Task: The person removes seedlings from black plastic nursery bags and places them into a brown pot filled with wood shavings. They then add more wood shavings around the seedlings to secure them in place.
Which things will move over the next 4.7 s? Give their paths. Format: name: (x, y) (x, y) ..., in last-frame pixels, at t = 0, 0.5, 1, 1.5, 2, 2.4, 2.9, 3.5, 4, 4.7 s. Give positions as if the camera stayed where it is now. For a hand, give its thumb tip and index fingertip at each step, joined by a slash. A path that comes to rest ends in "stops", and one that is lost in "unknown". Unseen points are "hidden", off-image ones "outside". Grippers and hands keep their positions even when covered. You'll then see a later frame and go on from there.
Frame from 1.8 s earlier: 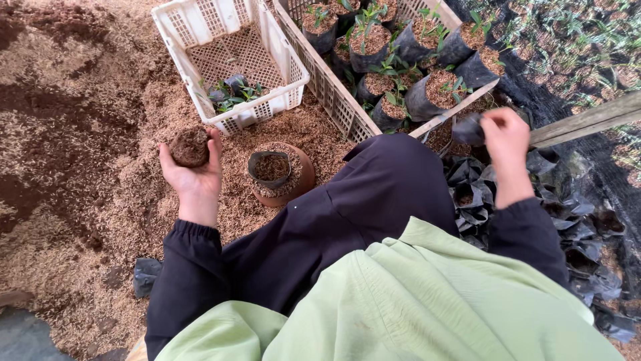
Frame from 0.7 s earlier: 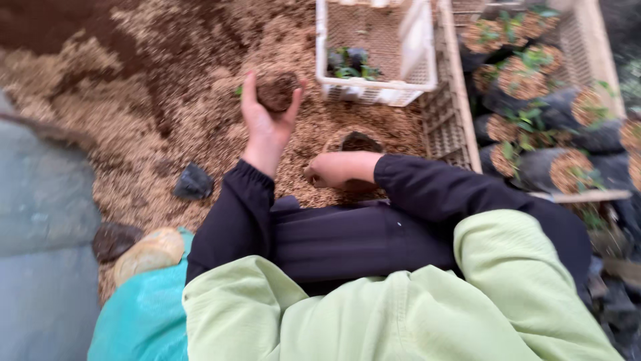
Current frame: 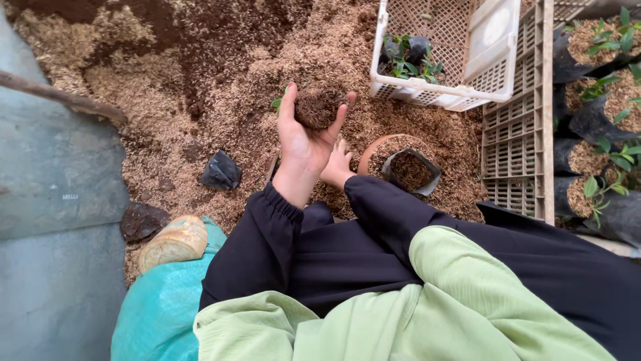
green seedling with soil root ball: (317, 106) (343, 105) (378, 113) (385, 122) (384, 119) (384, 114) (392, 118) (415, 160) (409, 164) (416, 170)
left hand: (289, 83)/(317, 78) (319, 83)/(347, 79) (356, 94)/(384, 90) (366, 102)/(397, 100) (366, 98)/(394, 99) (365, 96)/(389, 97) (376, 97)/(404, 96) (426, 145)/(423, 150) (412, 179)/(410, 165) (412, 180)/(412, 162)
right hand: (300, 166)/(316, 131) (299, 168)/(294, 146) (421, 193)/(414, 161) (414, 187)/(414, 166) (411, 176)/(412, 168) (411, 119)/(398, 107) (423, 192)/(412, 187) (447, 181)/(433, 159) (433, 183)/(415, 158) (430, 191)/(421, 156)

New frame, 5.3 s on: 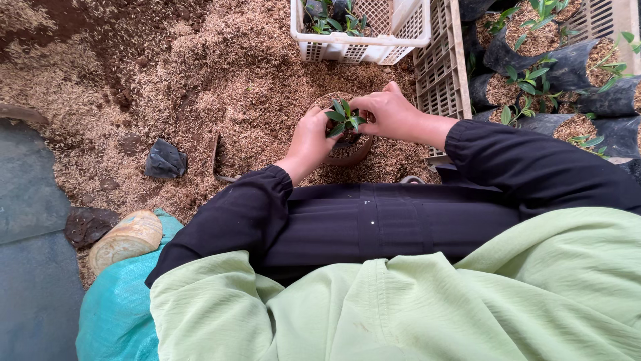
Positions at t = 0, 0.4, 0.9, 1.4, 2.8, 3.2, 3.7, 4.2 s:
left hand: (339, 134)/(339, 117) (339, 132)/(339, 118) (331, 128)/(326, 124) (325, 135)/(328, 120) (296, 133)/(306, 122) (311, 144)/(316, 128) (336, 138)/(333, 119) (352, 135)/(355, 100)
right hand: (356, 134)/(349, 113) (353, 132)/(344, 116) (349, 127)/(345, 118) (363, 129)/(347, 110) (282, 183)/(265, 169) (293, 178)/(291, 177) (398, 168)/(384, 157) (387, 133)/(370, 117)

